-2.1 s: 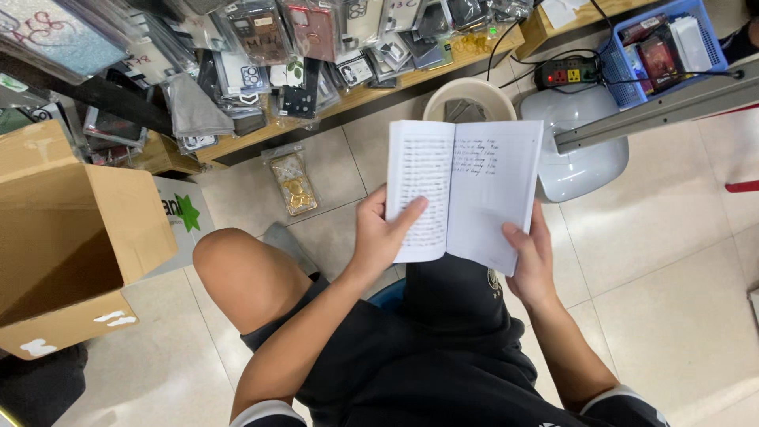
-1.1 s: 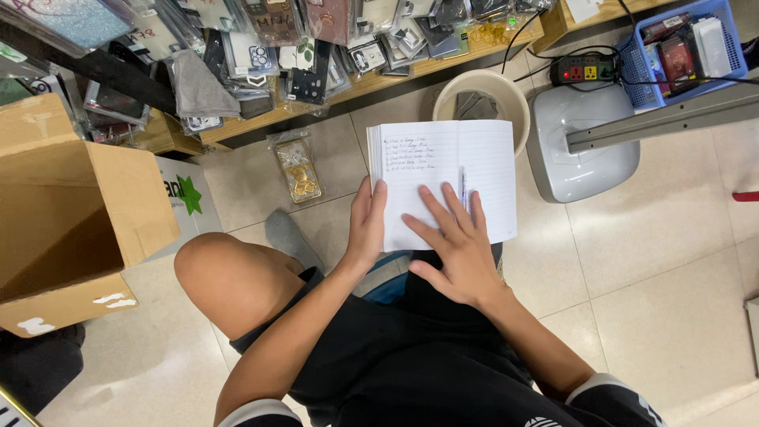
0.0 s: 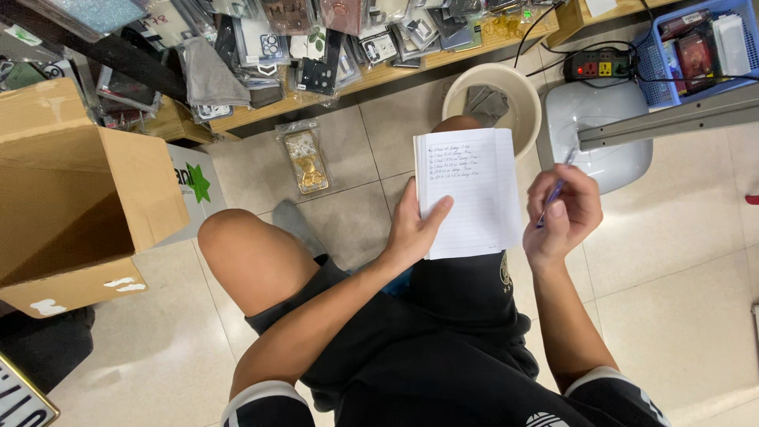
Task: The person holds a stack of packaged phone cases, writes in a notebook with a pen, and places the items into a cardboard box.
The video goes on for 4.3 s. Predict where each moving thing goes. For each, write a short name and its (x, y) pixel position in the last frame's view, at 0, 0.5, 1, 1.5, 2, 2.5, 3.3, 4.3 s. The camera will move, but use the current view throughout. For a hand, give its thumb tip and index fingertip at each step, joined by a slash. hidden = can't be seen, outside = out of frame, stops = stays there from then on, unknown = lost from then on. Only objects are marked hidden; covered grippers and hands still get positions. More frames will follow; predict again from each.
blue and white ballpoint pen: (556, 190) (516, 204) (495, 193) (493, 202) stops
left hand: (453, 197)/(442, 184) (452, 192)/(445, 184) (449, 186)/(451, 185) (448, 182)/(444, 196) (446, 184)/(444, 196) (446, 187)/(446, 197) stops
right hand: (555, 190)/(560, 167) (480, 186)/(517, 162) (448, 178)/(457, 180) (450, 186)/(454, 188) stops

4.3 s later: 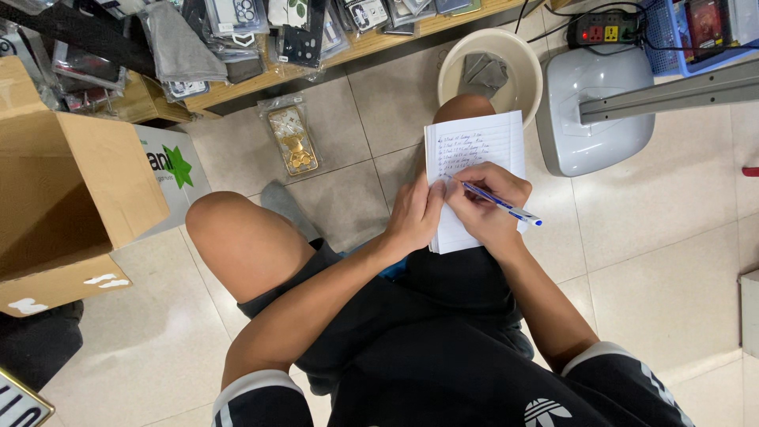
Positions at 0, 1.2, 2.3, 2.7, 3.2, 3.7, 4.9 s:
blue and white ballpoint pen: (498, 202) (500, 200) (518, 190) (508, 190) (506, 199) (503, 199) (512, 202)
left hand: (441, 179)/(441, 188) (445, 178)/(445, 182) (465, 187)/(448, 179) (465, 177)/(450, 182) (463, 176)/(447, 198) stops
right hand: (453, 174)/(457, 181) (465, 173)/(466, 180) (472, 168)/(476, 172) (459, 169)/(466, 171) (460, 175)/(463, 180) (457, 173)/(461, 180) (467, 175)/(471, 180)

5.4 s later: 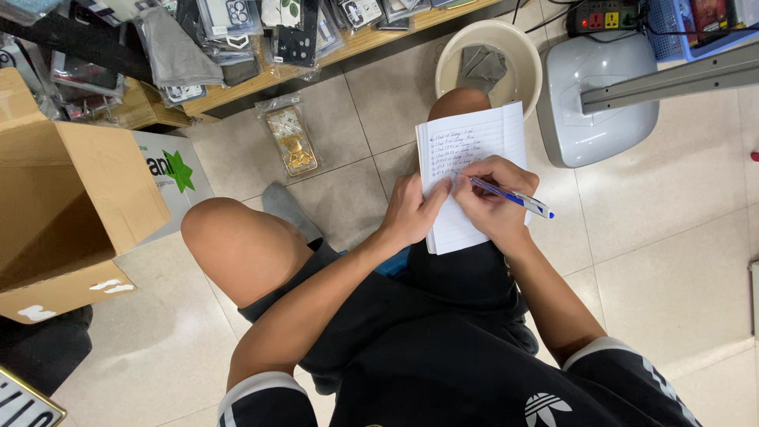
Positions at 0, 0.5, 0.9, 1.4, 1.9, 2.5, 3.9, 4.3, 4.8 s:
right hand: (459, 169)/(465, 176) (463, 169)/(467, 175) (468, 167)/(471, 175) (467, 170)/(472, 175) (470, 168)/(475, 176) (471, 170)/(475, 176) (474, 168)/(477, 175) (472, 170)/(476, 176) (478, 168)/(481, 174)

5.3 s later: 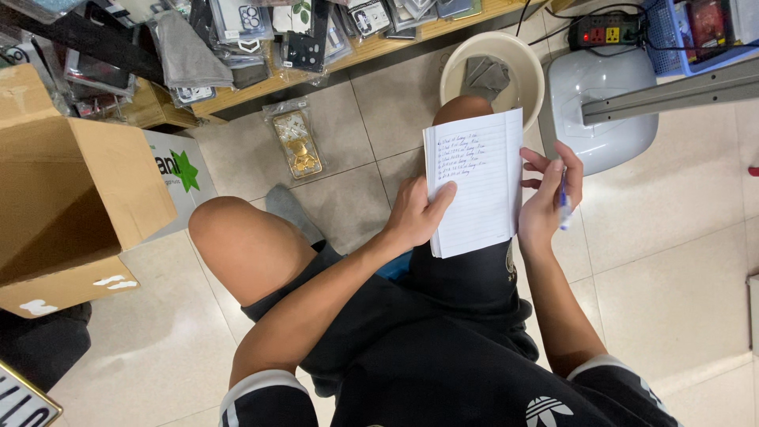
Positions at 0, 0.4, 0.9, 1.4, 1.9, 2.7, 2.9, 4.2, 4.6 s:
white lined notebook: (473, 181) (498, 174) (437, 109) (330, 65) (342, 39) (353, 35) stops
blue and white ballpoint pen: (563, 202) (579, 211) (480, 191) (345, 111) (343, 57) (314, 4) (305, 13) stops
stack of packaged phone cases, gold one on top: (295, 141) (295, 141) (295, 141) (295, 141) (295, 141) (295, 141) (295, 141) (311, 147) (296, 154)
left hand: (462, 177)/(445, 198) (449, 172)/(438, 191) (350, 128)/(354, 131) (320, 137)/(299, 121) (363, 128)/(355, 116) (371, 128)/(358, 111) (371, 124)/(358, 108) (359, 132)/(351, 119) (323, 110)/(319, 99)
right hand: (557, 163)/(552, 154) (554, 181)/(558, 167) (429, 144)/(480, 112) (314, 95)/(333, 107) (337, 51)/(351, 67) (319, 24)/(346, 23) (322, 29)/(340, 24) (324, 171)/(329, 136) (316, 165)/(324, 139)

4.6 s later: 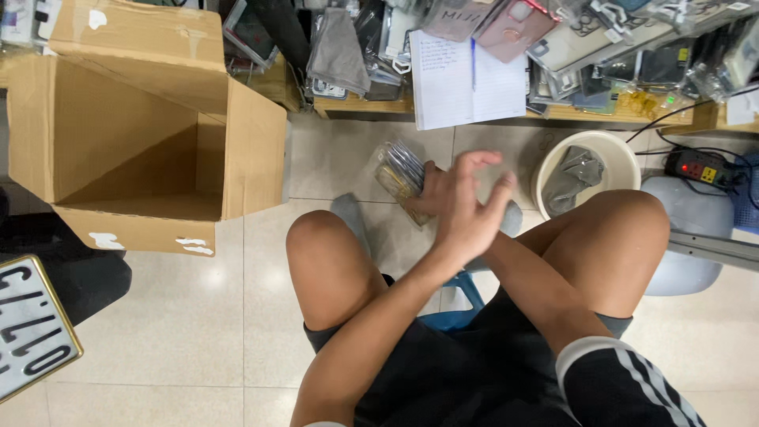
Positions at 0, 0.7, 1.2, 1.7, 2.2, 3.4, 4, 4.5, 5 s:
stack of packaged phone cases, gold one on top: (401, 180) (509, 124) (525, 129) (508, 128) (501, 125) (516, 121) (510, 108) stops
left hand: (511, 177)/(500, 161) (567, 168)/(493, 115) (556, 176)/(507, 96) (553, 174)/(497, 98) (542, 174)/(484, 95) (532, 166)/(499, 99) (536, 152)/(495, 91) (524, 142)/(485, 92) (542, 182)/(493, 90)
right hand: (418, 199)/(432, 176) (519, 207)/(563, 126) (566, 194)/(592, 134) (545, 190)/(553, 146) (527, 197)/(551, 150) (537, 188)/(574, 137) (547, 176)/(600, 146) (542, 185)/(550, 158) (554, 181)/(565, 162)

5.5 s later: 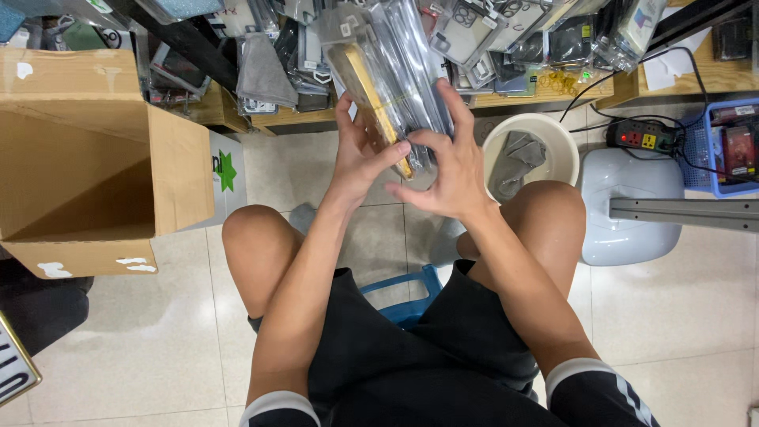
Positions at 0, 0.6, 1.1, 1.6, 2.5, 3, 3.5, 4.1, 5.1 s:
white lined notebook: (334, 84) (334, 84) (334, 84) (334, 84) (334, 84) (334, 84) (303, 69) (246, 124) outside
blue and white ballpoint pen: hidden hidden hidden hidden (299, 64) (354, 60) (375, 103) (396, 125) (652, 366)
stack of packaged phone cases, gold one on top: (390, 93) (406, 122) (426, 121) (359, 116) (302, 172) stops
left hand: (404, 145)/(361, 92) (405, 147)/(336, 78) (408, 170)/(344, 89) (294, 123)/(228, 90) (373, 150)/(383, 156) (407, 159)/(409, 160) (428, 161)/(430, 164) (364, 131)/(347, 111) (478, 269)/(459, 240)
right hand: (384, 193)/(409, 136) (410, 176)/(434, 100) (423, 168)/(420, 133) (343, 166)/(343, 115) (331, 171)/(336, 169) (392, 78)/(399, 67) (400, 118)/(403, 130) (410, 126)/(415, 145) (588, 286)/(537, 283)

